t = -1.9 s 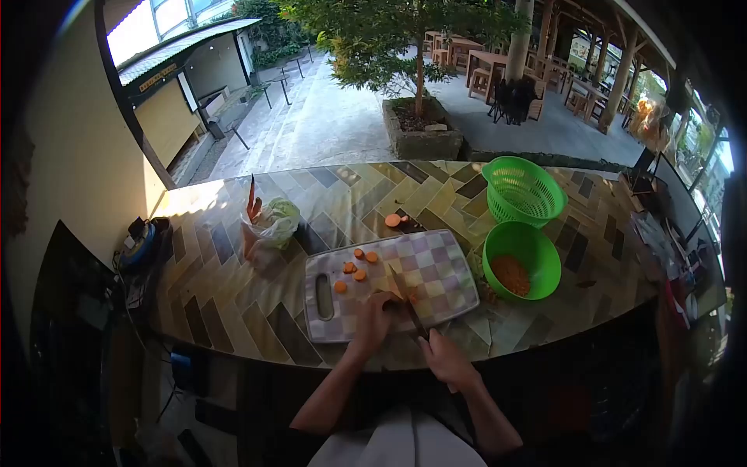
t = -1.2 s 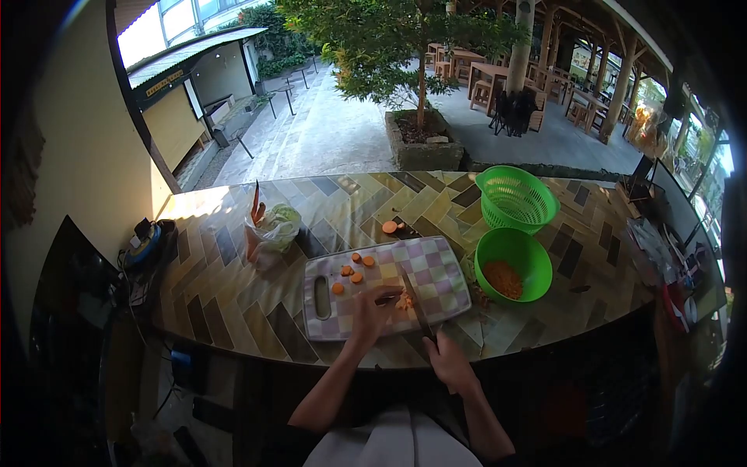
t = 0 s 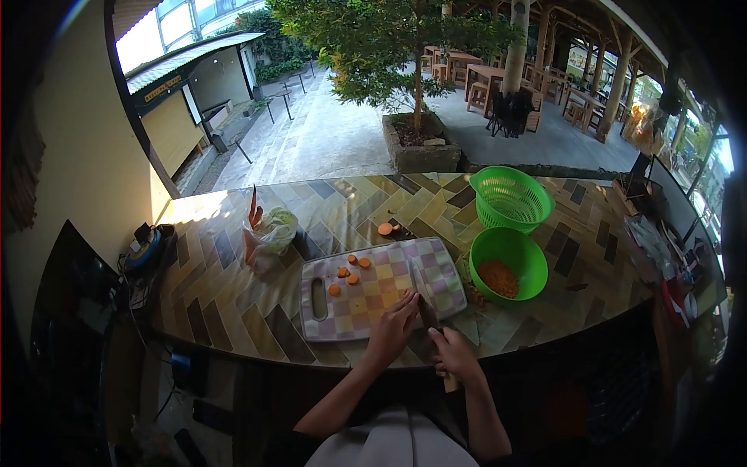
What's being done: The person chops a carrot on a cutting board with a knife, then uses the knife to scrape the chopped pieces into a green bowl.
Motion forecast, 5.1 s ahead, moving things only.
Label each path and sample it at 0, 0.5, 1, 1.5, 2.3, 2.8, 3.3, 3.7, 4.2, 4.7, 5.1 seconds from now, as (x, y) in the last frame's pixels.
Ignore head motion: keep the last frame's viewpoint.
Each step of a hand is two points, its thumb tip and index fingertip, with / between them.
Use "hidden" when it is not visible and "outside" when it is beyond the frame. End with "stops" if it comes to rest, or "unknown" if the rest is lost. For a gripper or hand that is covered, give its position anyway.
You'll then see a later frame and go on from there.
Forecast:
kitchen knife: (426, 315) (421, 312) (413, 311) (397, 324) (408, 316) (399, 319) (395, 312) (393, 308) stops
round carrot slice: (343, 272) (343, 272) (343, 272) (342, 273) (380, 307) stops
left hand: (416, 310)/(417, 296) (404, 300)/(403, 291) (375, 295)/(373, 286) (341, 276)/(345, 270) (380, 310)/(386, 299) (376, 311)/(385, 304) stops
right hand: (429, 328)/(434, 342) (424, 330)/(429, 342) (418, 332)/(426, 344) (406, 343)/(415, 354) (414, 338)/(424, 343) (405, 347)/(416, 351) (400, 337)/(410, 338) (395, 323)/(405, 328) (397, 332)/(407, 334) (394, 330)/(405, 334) (390, 323)/(399, 326)

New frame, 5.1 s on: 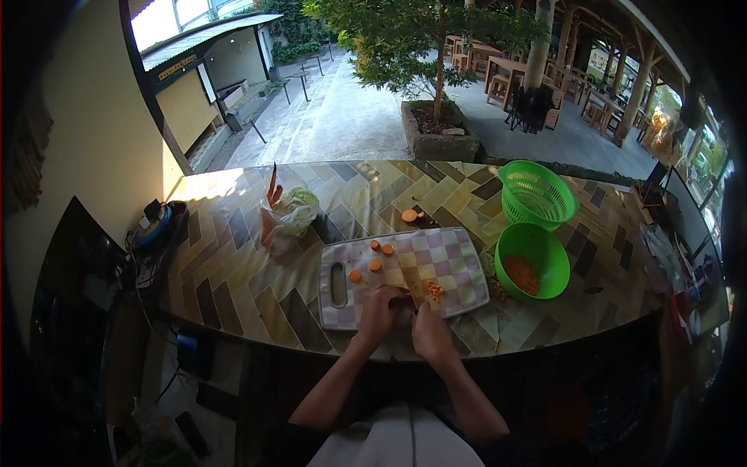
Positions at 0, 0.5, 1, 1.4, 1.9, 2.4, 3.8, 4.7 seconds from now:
kitchen knife: (413, 298) (413, 298) (413, 296) (410, 298) (421, 298) (415, 292) (422, 296) (438, 318)
left hand: (401, 303)/(404, 294) (399, 301)/(404, 294) (399, 302)/(403, 294) (400, 301)/(402, 296) (403, 298)/(408, 290) (404, 299)/(408, 291) (396, 286)/(392, 275) (427, 289)/(429, 280)
right hand: (412, 313)/(421, 317) (414, 321)/(425, 327) (414, 318)/(424, 324) (409, 320)/(419, 324) (419, 316)/(430, 325) (415, 313)/(424, 319) (428, 323)/(440, 320) (447, 344)/(459, 335)

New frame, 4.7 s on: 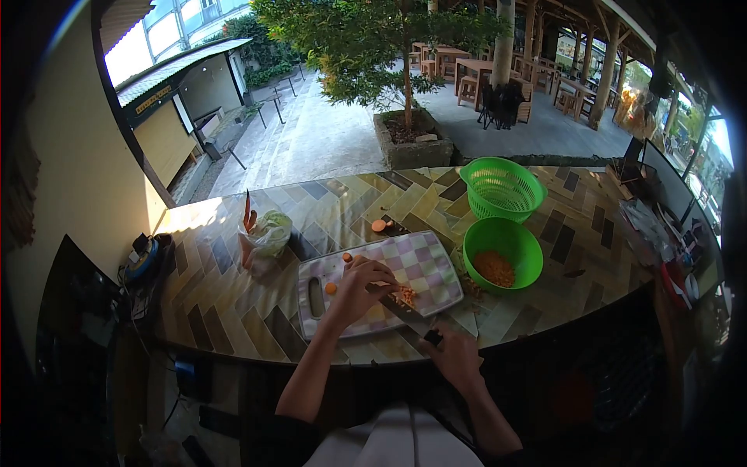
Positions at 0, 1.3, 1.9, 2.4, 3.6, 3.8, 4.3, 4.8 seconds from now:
kitchen knife: (411, 319) (456, 315) (446, 314) (453, 321) (424, 321) (430, 321) (440, 322) (431, 330)
left hand: (394, 292)/(396, 284) (416, 280)/(425, 273) (399, 288)/(399, 277) (417, 280)/(414, 272) (379, 311)/(379, 306) (386, 314)/(387, 310) (393, 296)/(395, 294) (383, 305)/(394, 303)
right hand: (422, 343)/(435, 333) (466, 337)/(480, 331) (458, 336)/(463, 343) (466, 350)/(481, 340) (446, 349)/(451, 356) (451, 350)/(454, 355) (458, 353)/(462, 360) (452, 359)/(457, 367)

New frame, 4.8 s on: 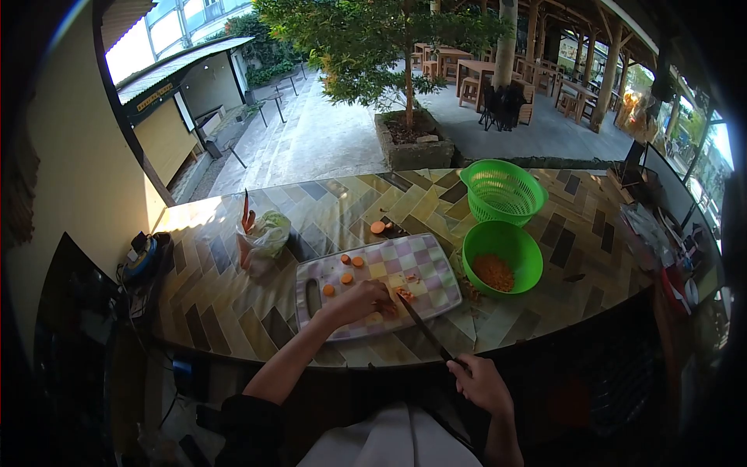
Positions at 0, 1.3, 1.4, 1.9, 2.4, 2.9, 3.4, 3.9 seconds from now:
kitchen knife: (428, 334) (409, 332) (409, 330) (416, 327) (411, 332) (408, 331) (407, 327) (424, 328)
left hand: (381, 308)/(392, 306) (384, 318)/(393, 308) (384, 318)/(393, 307) (388, 315)/(394, 308) (385, 316)/(385, 310) (378, 319)/(384, 304) (364, 319)/(362, 308) (365, 320)/(368, 315)
right hand: (449, 364)/(454, 371) (421, 359)/(429, 369) (419, 353)/(427, 364) (430, 353)/(436, 366) (425, 356)/(434, 361) (423, 356)/(433, 360) (424, 346)/(434, 352) (439, 349)/(446, 355)

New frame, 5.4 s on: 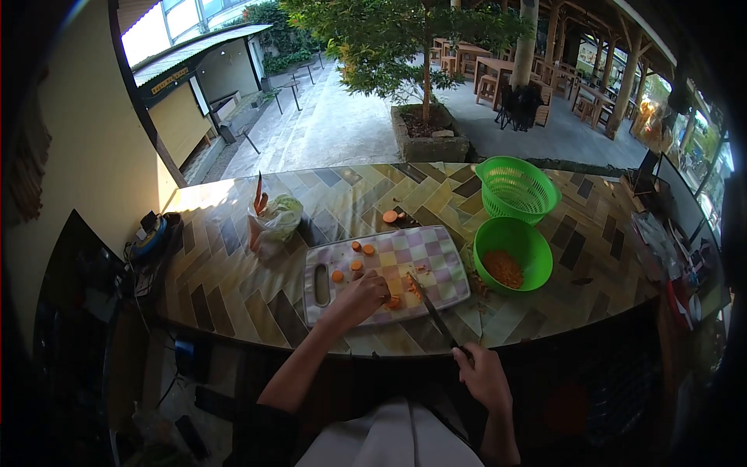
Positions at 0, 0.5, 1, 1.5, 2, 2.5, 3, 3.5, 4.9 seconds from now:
kitchen knife: (437, 318) (425, 328) (422, 329) (423, 326) (429, 324) (420, 325) (420, 322) (413, 324) (403, 312)
right hand: (455, 350)/(460, 361) (444, 355)/(452, 359) (437, 354)/(447, 358) (440, 353)/(448, 357) (444, 352)/(451, 358) (437, 351)/(446, 358) (437, 351)/(446, 357) (429, 354)/(439, 361) (409, 334)/(421, 344)

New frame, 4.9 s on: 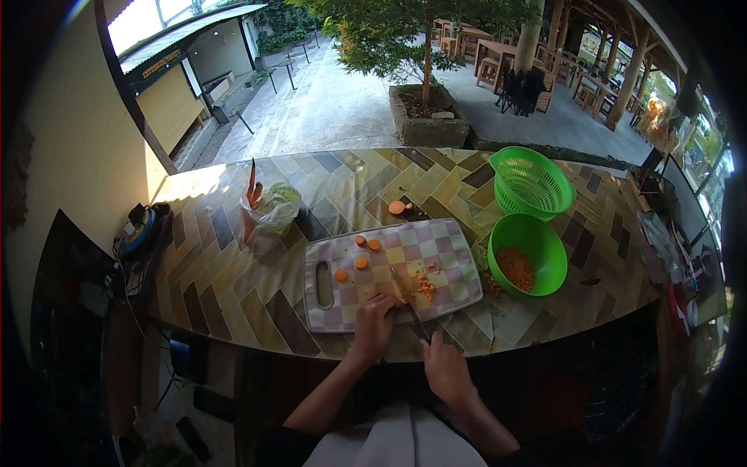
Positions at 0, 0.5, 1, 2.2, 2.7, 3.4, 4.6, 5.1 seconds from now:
kitchen knife: (414, 316) (414, 320) (416, 326) (412, 321) (418, 317) (422, 321) (450, 305) (469, 299)
left hand: (391, 312)/(400, 304) (393, 309)/(398, 303) (390, 311)/(397, 301) (390, 310)/(394, 302) (398, 314)/(403, 307) (408, 322)/(400, 296) (419, 280)/(409, 272) (425, 276)/(423, 271)
right hand: (421, 341)/(433, 350) (425, 352)/(436, 359) (424, 353)/(436, 359) (425, 351)/(437, 358) (428, 344)/(440, 348) (435, 341)/(444, 347) (467, 337)/(478, 326) (484, 337)/(492, 334)

